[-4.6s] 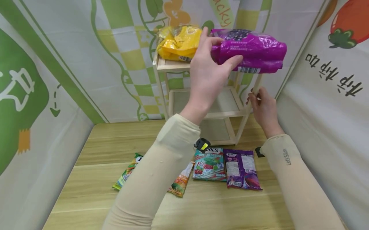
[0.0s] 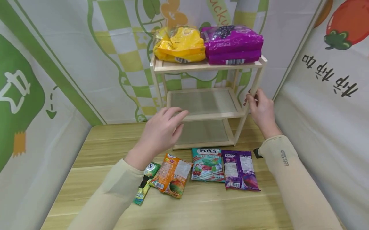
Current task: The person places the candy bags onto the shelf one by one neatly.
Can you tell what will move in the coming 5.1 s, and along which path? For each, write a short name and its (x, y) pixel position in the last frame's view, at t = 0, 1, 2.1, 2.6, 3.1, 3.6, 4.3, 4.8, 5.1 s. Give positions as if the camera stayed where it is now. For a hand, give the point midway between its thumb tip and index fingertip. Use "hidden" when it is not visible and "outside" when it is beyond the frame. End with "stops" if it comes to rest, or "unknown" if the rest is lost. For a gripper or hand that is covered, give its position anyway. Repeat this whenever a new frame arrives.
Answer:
green Fox's candy bag: (145, 181) (145, 181) (137, 179) (136, 181) (136, 181) (138, 177) (140, 167) (143, 163) (146, 160)
left hand: (180, 118) (134, 156) (128, 166) (128, 170) (129, 170) (131, 165) (129, 156) (132, 152) (136, 150)

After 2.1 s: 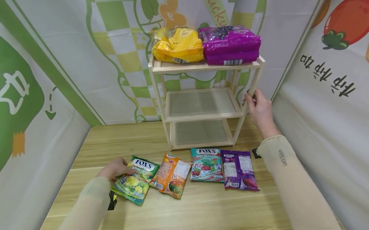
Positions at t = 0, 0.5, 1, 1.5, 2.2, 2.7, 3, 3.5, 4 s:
green Fox's candy bag: (135, 180) (135, 182) (135, 182) (136, 177) (138, 167) (142, 163) (145, 160) (150, 157) (155, 155)
left hand: (127, 167) (127, 170) (128, 170) (130, 165) (128, 156) (132, 152) (135, 150) (140, 146) (144, 144)

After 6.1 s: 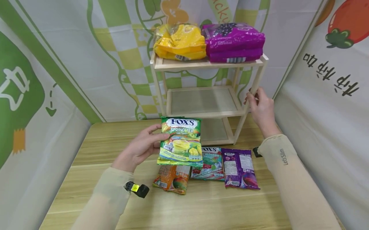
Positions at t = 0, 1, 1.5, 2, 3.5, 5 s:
green Fox's candy bag: (180, 141) (188, 132) (188, 129) (189, 124) (190, 114) (188, 112)
left hand: (164, 130) (170, 124) (171, 122) (169, 118) (169, 116) (182, 121)

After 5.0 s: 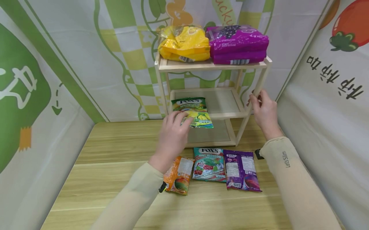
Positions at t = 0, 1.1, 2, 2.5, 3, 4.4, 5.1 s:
green Fox's candy bag: (191, 112) (189, 108) (187, 104) stops
left hand: (185, 122) (189, 119) (186, 116) (186, 116) (182, 116) (160, 102) (162, 102)

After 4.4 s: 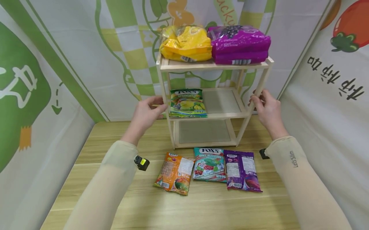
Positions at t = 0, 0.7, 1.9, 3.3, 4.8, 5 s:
right hand: (246, 95) (246, 95) (245, 96) (242, 138) (242, 164) (241, 164)

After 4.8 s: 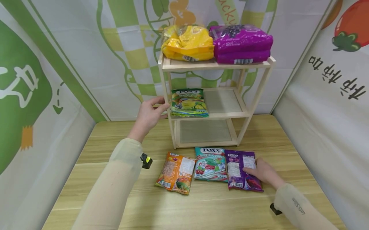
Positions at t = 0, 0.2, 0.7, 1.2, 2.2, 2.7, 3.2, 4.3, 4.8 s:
purple Fox's berries candy bag: (243, 170) (243, 170) (247, 168) (249, 164) (229, 178) stops
right hand: (243, 164) (242, 163) (244, 159) (247, 153) (233, 161) (235, 163) (233, 168) (229, 172) (230, 171)

